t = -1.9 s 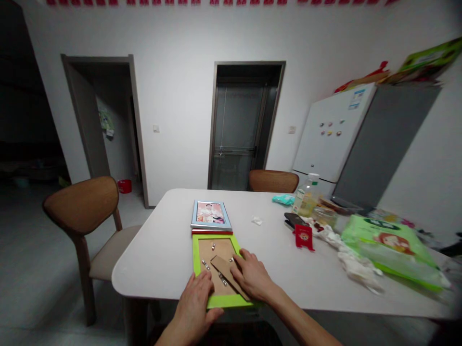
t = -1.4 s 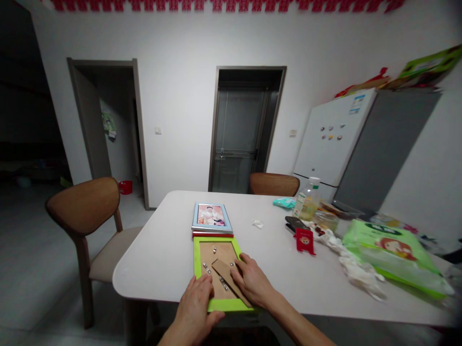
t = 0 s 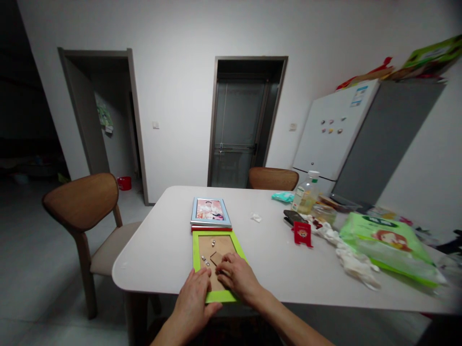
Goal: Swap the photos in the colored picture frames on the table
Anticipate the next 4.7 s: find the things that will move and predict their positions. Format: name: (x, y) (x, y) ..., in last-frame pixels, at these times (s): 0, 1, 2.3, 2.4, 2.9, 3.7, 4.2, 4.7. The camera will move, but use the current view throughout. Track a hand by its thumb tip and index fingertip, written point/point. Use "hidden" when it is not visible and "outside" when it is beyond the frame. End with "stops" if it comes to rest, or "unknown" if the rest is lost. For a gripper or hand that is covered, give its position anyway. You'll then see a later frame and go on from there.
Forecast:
green picture frame: (219, 264) (218, 264) (217, 265) (216, 265) (216, 266) (214, 267) (218, 267) (249, 248)
left hand: (215, 306)/(214, 274) (214, 305)/(211, 274) (212, 310)/(211, 288) (212, 310)/(211, 289) (213, 311)/(211, 278) (210, 317)/(210, 281) (224, 315)/(229, 285) (250, 263)/(233, 237)
right hand: (222, 276)/(217, 273) (231, 301)/(222, 294) (205, 269)/(202, 271) (205, 271)/(201, 273) (209, 270)/(198, 269) (212, 239)/(212, 239) (239, 239)/(235, 239) (256, 251)/(254, 240)

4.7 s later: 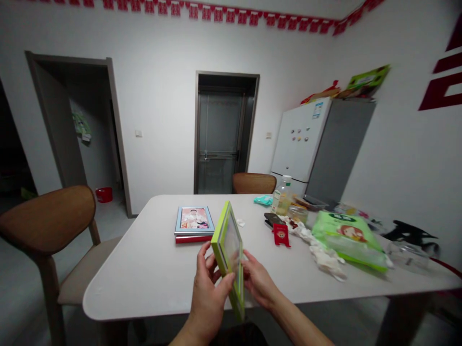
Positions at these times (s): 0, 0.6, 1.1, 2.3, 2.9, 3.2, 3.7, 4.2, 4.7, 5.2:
green picture frame: (230, 256) (264, 261) stops
light blue picture frame: (194, 219) (194, 219) (193, 220) (207, 275) (204, 278) (198, 277) (199, 277) (203, 277) (202, 276) (201, 273)
brown backing board of the blue frame: hidden hidden hidden (205, 273) (202, 275) (194, 274) (196, 273) (199, 271) stops
left hand: (230, 271)/(214, 246) (251, 292)/(252, 278) (205, 270)/(203, 262) (209, 319)/(220, 297) (194, 327)/(192, 310) (192, 326)/(191, 312) (191, 323)/(191, 308) (198, 318)/(194, 305) (193, 319)/(194, 304) (189, 320)/(193, 304)
right hand: (238, 257)/(236, 247) (279, 251)/(275, 246) (203, 236)/(204, 230) (223, 261)/(214, 251) (221, 274)/(213, 260) (203, 302)/(195, 301) (182, 279)/(179, 278) (193, 250)/(193, 253) (202, 263)/(200, 263) (204, 286)/(202, 269)

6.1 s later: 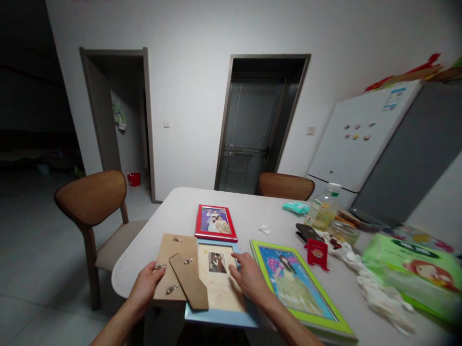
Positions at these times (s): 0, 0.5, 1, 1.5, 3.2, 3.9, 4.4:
brown backing board of the blue frame: (177, 267) (161, 271) (155, 276) (155, 276) (155, 276) (155, 276) (161, 273)
pink photo with cream back: (222, 278) (222, 278) (221, 271) (188, 271) (232, 278) (222, 280) (221, 282)
left hand: (168, 269)/(168, 268) (148, 268)/(144, 252) (231, 307)/(240, 276) (170, 281)/(167, 266) (206, 302)/(207, 282) (222, 329)/(219, 303) (146, 307)/(149, 279)
right hand: (231, 267)/(230, 256) (244, 271)/(246, 252) (239, 266)/(246, 250) (246, 273)/(246, 258) (248, 268)/(237, 259) (236, 270)/(237, 266) (209, 274)/(208, 263)

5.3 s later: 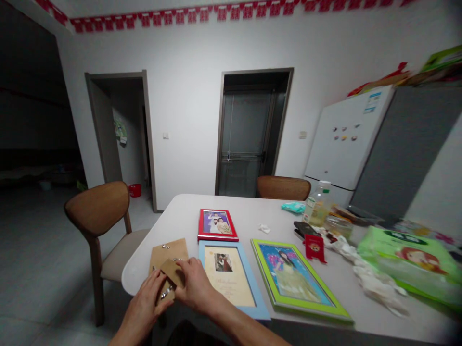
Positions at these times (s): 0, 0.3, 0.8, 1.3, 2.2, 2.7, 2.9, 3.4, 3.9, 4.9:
light blue picture frame: (228, 276) (228, 276) (225, 277) (222, 277) (221, 275) (219, 275) stops
brown backing board of the blue frame: (169, 270) (211, 265) (223, 276) (220, 276) stops
left hand: (167, 295)/(167, 275) (207, 292)/(206, 270) (221, 312)/(221, 290) (213, 320)/(214, 300) (212, 319)/(211, 282) (213, 318)/(212, 289) (212, 317)/(211, 288) (213, 317)/(212, 288) (212, 317)/(214, 284) (212, 327)/(212, 289)
right hand: (179, 289)/(175, 263) (230, 283)/(220, 264) (242, 297)/(233, 284) (239, 298)/(231, 285) (227, 275)/(221, 271) (233, 266)/(229, 268) (235, 268)/(231, 270) (234, 270)/(237, 277) (209, 271)/(206, 276) (216, 248)/(218, 251)

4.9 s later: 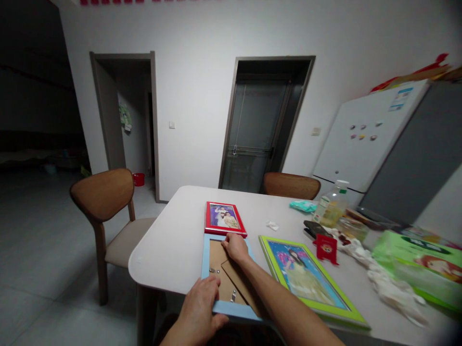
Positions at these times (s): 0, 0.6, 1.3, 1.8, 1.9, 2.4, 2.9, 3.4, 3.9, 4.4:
light blue picture frame: (230, 274) (240, 273) (303, 259) (307, 273) stops
red picture frame with purple photo: (224, 217) (224, 217) (224, 217) (224, 217) (224, 217) (225, 220) (225, 236) (229, 250) (239, 276) (234, 274)
pink photo with cream back: hidden hidden (309, 257) (308, 271) stops
left hand: (222, 323)/(222, 284) (231, 318)/(241, 293) (278, 275)/(268, 254) (267, 288)/(261, 265) (250, 277)/(245, 257) (221, 261)/(219, 243) (228, 253)/(236, 243) (234, 260)/(224, 236) (221, 303)/(207, 267) (209, 306)/(203, 280)
right hand: (224, 243)/(225, 245) (254, 243)/(248, 243) (314, 257)/(310, 246) (311, 254)/(306, 247) (285, 247)/(281, 240) (236, 241)/(231, 231) (245, 252)/(245, 238) (232, 255)/(228, 232) (233, 285)/(220, 265) (228, 290)/(211, 278)

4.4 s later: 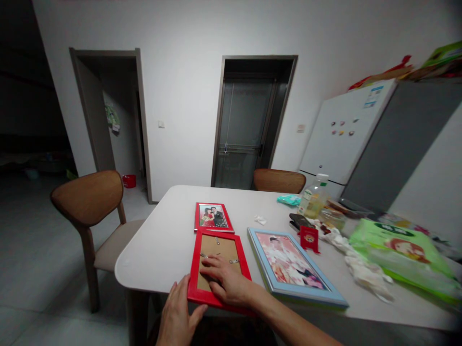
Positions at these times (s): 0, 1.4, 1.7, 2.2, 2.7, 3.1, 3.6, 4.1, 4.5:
brown backing board of the red frame: (220, 267) (223, 268) (222, 267) (222, 268) (221, 268) (222, 268) (221, 267) (217, 261) (186, 255)
left hand: (197, 303)/(190, 278) (209, 314)/(206, 294) (208, 313)/(208, 294) (209, 312)/(206, 296) (209, 314)/(206, 292) (209, 315)/(206, 296) (210, 312)/(209, 282) (207, 291)/(204, 260) (172, 257)/(172, 249)
right hand: (214, 285)/(198, 275) (239, 260)/(233, 263) (238, 255)/(233, 260) (204, 253)/(204, 257) (217, 243)/(215, 242) (228, 283)/(217, 270) (226, 280)/(221, 265) (226, 269)/(220, 252) (229, 261)/(227, 249)

